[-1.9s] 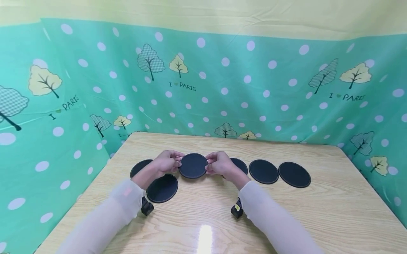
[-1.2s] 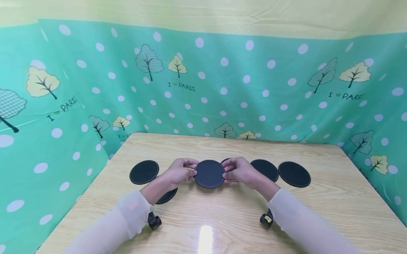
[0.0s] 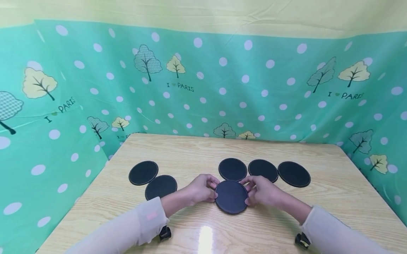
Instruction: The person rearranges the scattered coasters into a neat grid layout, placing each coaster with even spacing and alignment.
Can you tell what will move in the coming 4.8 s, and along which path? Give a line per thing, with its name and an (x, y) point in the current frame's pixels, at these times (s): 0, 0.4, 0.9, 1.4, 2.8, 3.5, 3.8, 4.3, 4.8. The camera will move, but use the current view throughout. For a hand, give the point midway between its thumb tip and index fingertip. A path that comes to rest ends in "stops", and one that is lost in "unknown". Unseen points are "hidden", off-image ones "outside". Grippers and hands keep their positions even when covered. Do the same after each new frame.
left hand: (216, 193) (219, 196) (221, 196) (221, 195) (188, 180) (154, 186) (140, 190) stops
right hand: (241, 196) (245, 198) (245, 198) (245, 198) (217, 181) (191, 177) (183, 179) (172, 178) (167, 178)

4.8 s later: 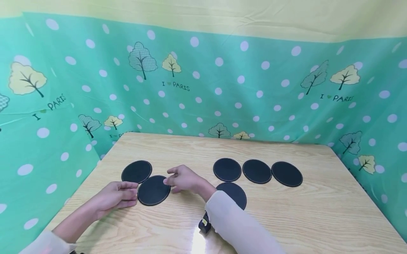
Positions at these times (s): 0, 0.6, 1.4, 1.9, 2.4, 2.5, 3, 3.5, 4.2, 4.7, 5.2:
round black coaster: (154, 190) (155, 190) (159, 188) (166, 185) (177, 182) (179, 181) (192, 180) (209, 181) (228, 183) (242, 183) (254, 185)
left hand: (132, 192) (135, 191) (140, 188) (147, 185) (158, 182) (161, 181) (174, 179) (190, 180) (212, 180) (227, 177) (238, 180)
right hand: (162, 178) (164, 182) (168, 180) (176, 178) (187, 176) (190, 175) (202, 173) (219, 175) (240, 177) (254, 179) (266, 182)

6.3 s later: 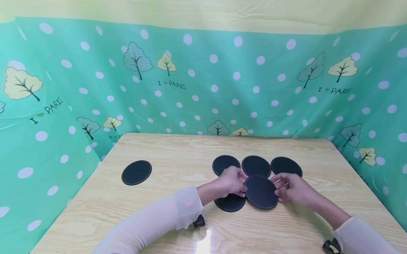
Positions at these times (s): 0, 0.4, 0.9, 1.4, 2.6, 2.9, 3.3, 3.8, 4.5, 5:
left hand: (246, 188) (247, 190) (247, 193) (249, 193) (229, 180) (212, 173) (189, 167) (155, 164) (119, 168) (119, 165)
right hand: (274, 189) (275, 190) (275, 192) (275, 193) (251, 173) (233, 165) (207, 161) (181, 162) (154, 168) (148, 166)

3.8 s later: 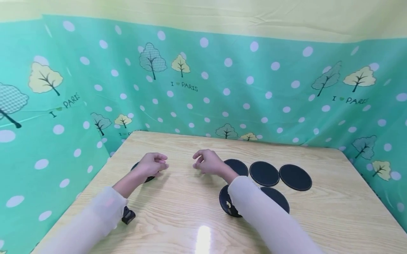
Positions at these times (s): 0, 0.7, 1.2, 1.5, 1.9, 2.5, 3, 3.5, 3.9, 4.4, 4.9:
round black coaster: (146, 173) (146, 173) (144, 170) (146, 170) (147, 170) (150, 169) (160, 166) (173, 165) (184, 165) (198, 166) (214, 168)
left hand: (164, 164) (129, 165) (128, 162) (131, 163) (132, 164) (136, 166) (145, 163) (158, 163) (168, 162) (182, 163) (198, 165)
right hand: (190, 164) (163, 167) (157, 165) (155, 166) (157, 166) (158, 166) (170, 163) (183, 162) (195, 162) (209, 163) (226, 165)

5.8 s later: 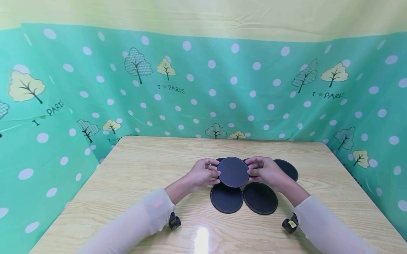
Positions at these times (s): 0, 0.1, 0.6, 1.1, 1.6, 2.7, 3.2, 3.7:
round black coaster: (233, 172) (235, 172) (253, 176) (273, 183) (287, 190) (299, 200) (298, 201) hidden
left hand: (218, 170) (220, 171) (239, 174) (258, 181) (273, 186) unknown
right hand: (245, 168) (247, 169) (265, 174) (285, 181) (299, 187) (312, 198) (312, 199) unknown

